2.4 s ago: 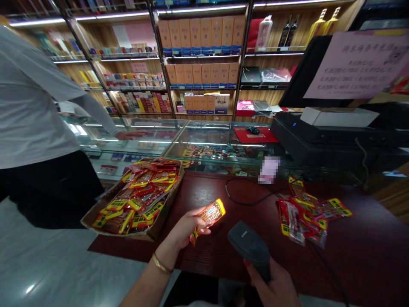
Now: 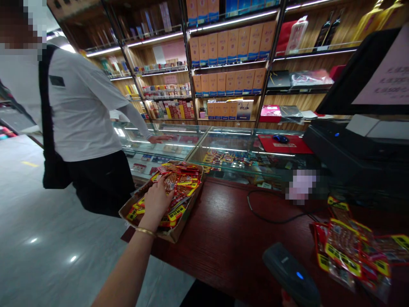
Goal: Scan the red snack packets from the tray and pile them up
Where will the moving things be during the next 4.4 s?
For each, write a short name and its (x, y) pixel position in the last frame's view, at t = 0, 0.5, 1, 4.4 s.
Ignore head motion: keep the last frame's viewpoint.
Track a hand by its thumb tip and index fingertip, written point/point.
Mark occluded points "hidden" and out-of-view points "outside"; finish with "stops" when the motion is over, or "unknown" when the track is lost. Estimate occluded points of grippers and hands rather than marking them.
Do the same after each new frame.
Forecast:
red and yellow snack packet: (167, 182) (222, 199) (235, 210) (350, 236)
left hand: (173, 189)/(164, 178) (212, 206)/(214, 202) (226, 214)/(228, 209) (223, 209)/(224, 206)

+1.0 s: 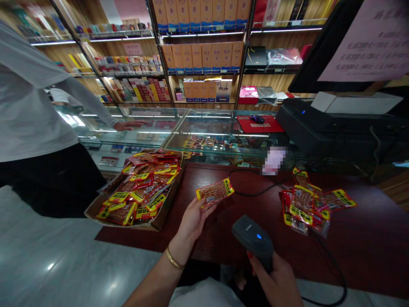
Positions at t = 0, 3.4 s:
red and yellow snack packet: (215, 193) (307, 199)

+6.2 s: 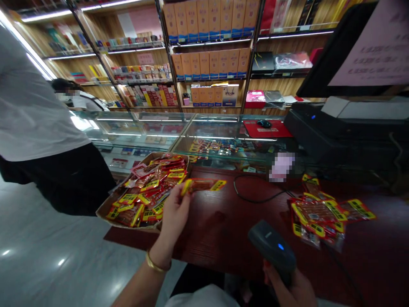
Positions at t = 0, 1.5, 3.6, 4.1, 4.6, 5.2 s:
dark gray barcode scanner: hidden (269, 255) hidden hidden (275, 249) (279, 252)
red and yellow snack packet: (204, 185) (227, 204) (342, 227) stops
red and yellow snack packet: hidden hidden hidden (141, 179) (208, 198) (222, 215)
left hand: (189, 193)/(192, 188) (221, 205)/(222, 202) (174, 185)/(180, 179) (152, 186)/(159, 182) (195, 192)/(193, 193) (201, 220)/(216, 210)

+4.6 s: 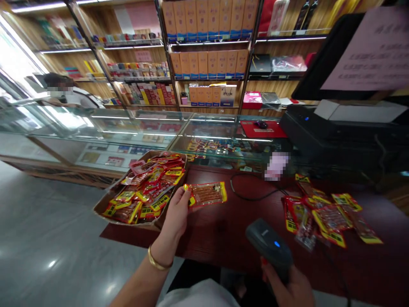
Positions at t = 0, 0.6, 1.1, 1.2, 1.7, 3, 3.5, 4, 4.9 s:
red and yellow snack packet: (206, 194) (219, 212) (221, 208) (221, 213) (218, 214) (319, 207) stops
red and yellow snack packet: hidden hidden hidden hidden hidden hidden hidden (196, 180) (227, 204)
left hand: (194, 189)/(192, 190) (199, 217)/(214, 207) (218, 218)/(220, 206) (219, 219)/(225, 210) (216, 222)/(224, 214) (226, 189)/(230, 181) (139, 187)/(145, 178) (178, 179)/(180, 176) (224, 204)/(221, 201)

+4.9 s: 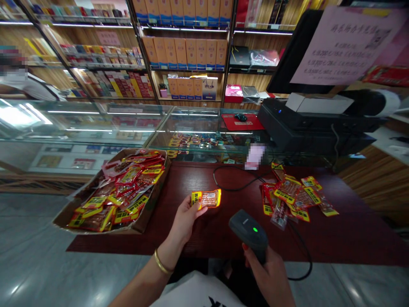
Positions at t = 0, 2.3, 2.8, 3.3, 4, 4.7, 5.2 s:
dark gray barcode scanner: (249, 232) hidden hidden (236, 226) (227, 227) (230, 223) (242, 226)
red and yellow snack packet: (206, 199) (286, 188) stops
small red-bordered snack packet: hidden (128, 174) (171, 184) (178, 187) (186, 197) (192, 196) (208, 194)
left hand: (205, 198)/(202, 196) (135, 180)/(127, 170) (172, 191)/(175, 179) (174, 185)/(174, 180) (185, 191)/(185, 185) (191, 192)/(191, 185) (207, 187)/(206, 182)

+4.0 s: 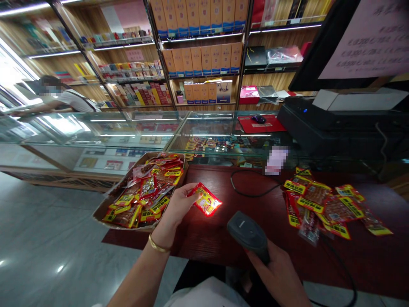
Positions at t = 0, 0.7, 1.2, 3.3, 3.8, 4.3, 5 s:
dark gray barcode scanner: (248, 235) (251, 231) (264, 235) hidden hidden (260, 230) (257, 230)
small red-bordered snack packet: (205, 200) (211, 199) (227, 198) hidden hidden hidden hidden
small clear and red snack packet: hidden hidden hidden hidden (144, 166) (192, 185) (213, 202)
left hand: (204, 194)/(203, 188) (210, 195)/(209, 189) (227, 190)/(224, 186) (149, 168)/(146, 165) (145, 171)/(142, 169) (193, 196)/(194, 186) (212, 210)/(216, 199)
right hand: (250, 248)/(244, 237) (253, 244)/(248, 234) (264, 248)/(259, 236) unknown

